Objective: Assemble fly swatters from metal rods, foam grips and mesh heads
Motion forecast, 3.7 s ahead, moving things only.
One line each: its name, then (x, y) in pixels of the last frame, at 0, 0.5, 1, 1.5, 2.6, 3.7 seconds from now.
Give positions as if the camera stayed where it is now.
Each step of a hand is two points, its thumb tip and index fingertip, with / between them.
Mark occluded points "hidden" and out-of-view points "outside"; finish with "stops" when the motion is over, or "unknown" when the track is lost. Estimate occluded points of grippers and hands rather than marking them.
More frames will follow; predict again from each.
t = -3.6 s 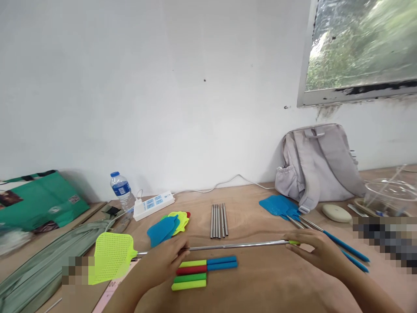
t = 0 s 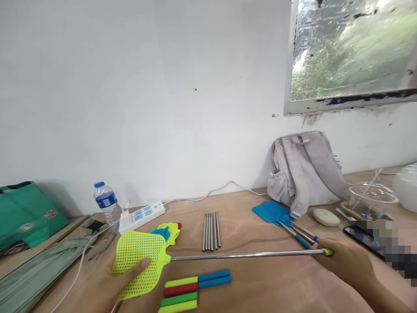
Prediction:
yellow-green fly swatter: (218, 256) (246, 277) (233, 281) (282, 216) (302, 230) (302, 230)
telescopic metal rod: (218, 229) (218, 229) (218, 229) (218, 229) (217, 230) (262, 266)
left hand: (154, 252)/(151, 245) (227, 271)/(217, 260) (212, 278)/(205, 270) (156, 268)/(150, 266) (205, 293)/(213, 286) (211, 292)/(218, 288)
right hand: (314, 248)/(314, 252) (285, 277)/(282, 286) (269, 283)/(266, 289) (302, 239)/(295, 230) (224, 237)/(220, 237) (246, 284)/(245, 281)

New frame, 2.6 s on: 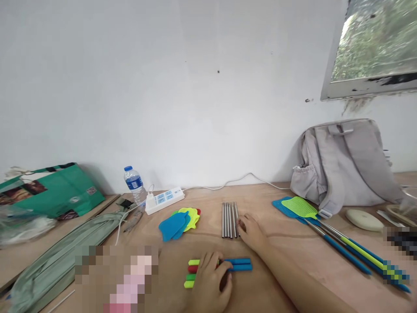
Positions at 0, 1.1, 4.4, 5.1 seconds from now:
telescopic metal rod: (237, 219) (289, 261) (302, 245) (297, 238)
blue foam grip: (238, 267) (240, 274) (280, 275) (285, 271)
right hand: (241, 226)/(237, 226) (266, 274)/(265, 270) (287, 239)/(283, 261) (284, 231)/(284, 248)

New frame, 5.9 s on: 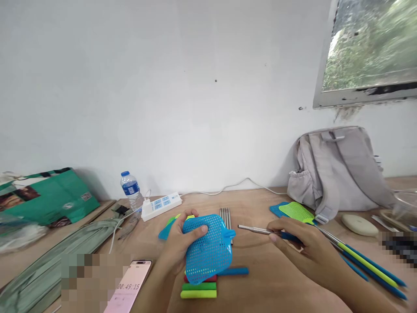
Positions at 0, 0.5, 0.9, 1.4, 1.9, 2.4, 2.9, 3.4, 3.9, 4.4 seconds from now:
telescopic metal rod: (258, 230) (256, 234) (255, 239) (256, 243) (256, 239) (247, 244) (230, 230) (220, 239) (214, 232) (213, 228)
blue foam grip: (290, 237) (289, 237) (284, 239) (288, 241) (293, 242) (298, 244) (297, 247) (296, 250) (300, 238) (303, 229)
blue mesh swatter head: (208, 247) (209, 245) (208, 246) (212, 251) (212, 245) (197, 238) (165, 222) (155, 232) (129, 228) (112, 229)
left hand: (207, 226)/(195, 217) (209, 224)/(197, 217) (212, 226)/(199, 219) (218, 228)/(202, 222) (214, 226)/(203, 216) (233, 245)/(234, 247) (199, 232)/(203, 234) (224, 242)/(226, 238) (198, 230)/(202, 232) (185, 230)/(189, 230)
right hand: (272, 238)/(267, 234) (274, 240)/(268, 236) (275, 243)/(267, 239) (269, 246)/(267, 245) (265, 242)/(264, 239) (254, 247)/(252, 245) (268, 235)/(262, 233) (248, 244)/(242, 242) (261, 238)/(257, 239) (287, 232)/(280, 233)

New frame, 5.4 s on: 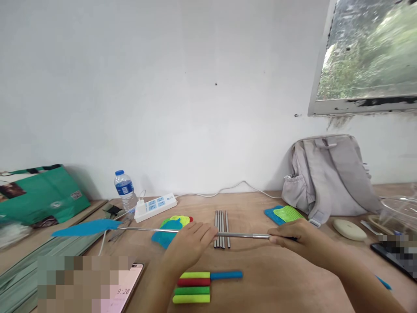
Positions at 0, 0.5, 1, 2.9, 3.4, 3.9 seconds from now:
telescopic metal rod: (199, 232) (204, 228) (198, 226) (224, 219) (227, 218) (229, 216)
blue foam grip: (290, 238) (328, 234) (320, 232) hidden hidden (314, 215)
blue mesh swatter head: (88, 228) (72, 216) (46, 217) (81, 226) (105, 222) (135, 218)
left hand: (214, 237)/(217, 233) (186, 229)/(191, 227) (182, 229)/(187, 224) (69, 219)/(93, 221) unknown
right hand: (270, 238)/(283, 253) (305, 239)/(302, 242) (299, 235)/(298, 238) unknown

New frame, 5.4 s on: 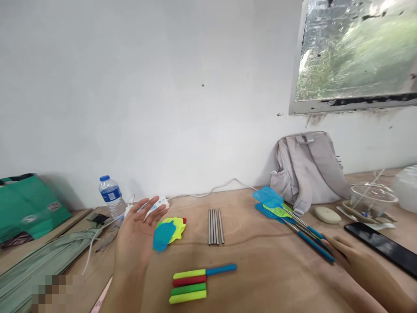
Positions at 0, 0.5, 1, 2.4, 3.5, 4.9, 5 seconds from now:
telescopic metal rod: (222, 226) (222, 226) (220, 227) (226, 213) (231, 220) (174, 213) (175, 214)
blue mesh swatter head: (164, 235) (164, 235) (165, 234) (180, 224) (188, 227) (113, 240) (115, 238)
left hand: (146, 208)/(148, 202) (156, 214)/(156, 214) (169, 251)/(171, 227) (179, 211)/(173, 204) (194, 223)/(180, 208) (165, 220)/(170, 220) (167, 222)/(170, 226)
right hand: (326, 247)/(318, 244) (287, 257)/(282, 256) (222, 227)/(220, 229) (234, 218)/(227, 212) (238, 222)/(232, 219) (229, 279)/(224, 269) (233, 270)/(227, 264)

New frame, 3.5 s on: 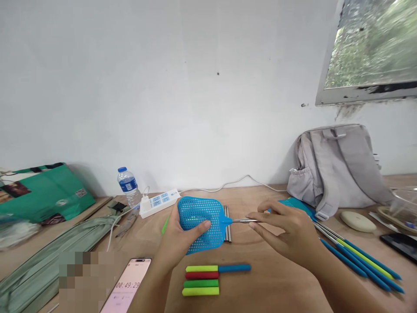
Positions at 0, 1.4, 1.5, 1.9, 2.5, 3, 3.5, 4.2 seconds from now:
telescopic metal rod: (251, 221) (188, 207) (189, 209) (203, 217) (211, 220) (217, 230) (223, 240) (225, 234)
blue mesh swatter head: (202, 223) (129, 230) (131, 228) (144, 225) (149, 231) (158, 235) (164, 239) (165, 250)
blue foam grip: (235, 268) (232, 269) (239, 264) (255, 218) (275, 215) (256, 230) (256, 243) (245, 231)
left hand: (209, 219)/(194, 203) (179, 214)/(183, 213) (181, 215)/(183, 219) (192, 221)/(191, 229) (197, 225)/(198, 231) (210, 231)/(210, 236) (217, 244)/(216, 248) (220, 243)/(225, 245)
right hand: (256, 222)/(249, 218) (242, 278)/(236, 266) (246, 268)/(240, 262) (255, 223)/(253, 221) (270, 217)/(270, 213) (248, 231)/(252, 228) (251, 247)/(245, 244) (244, 239)/(233, 236)

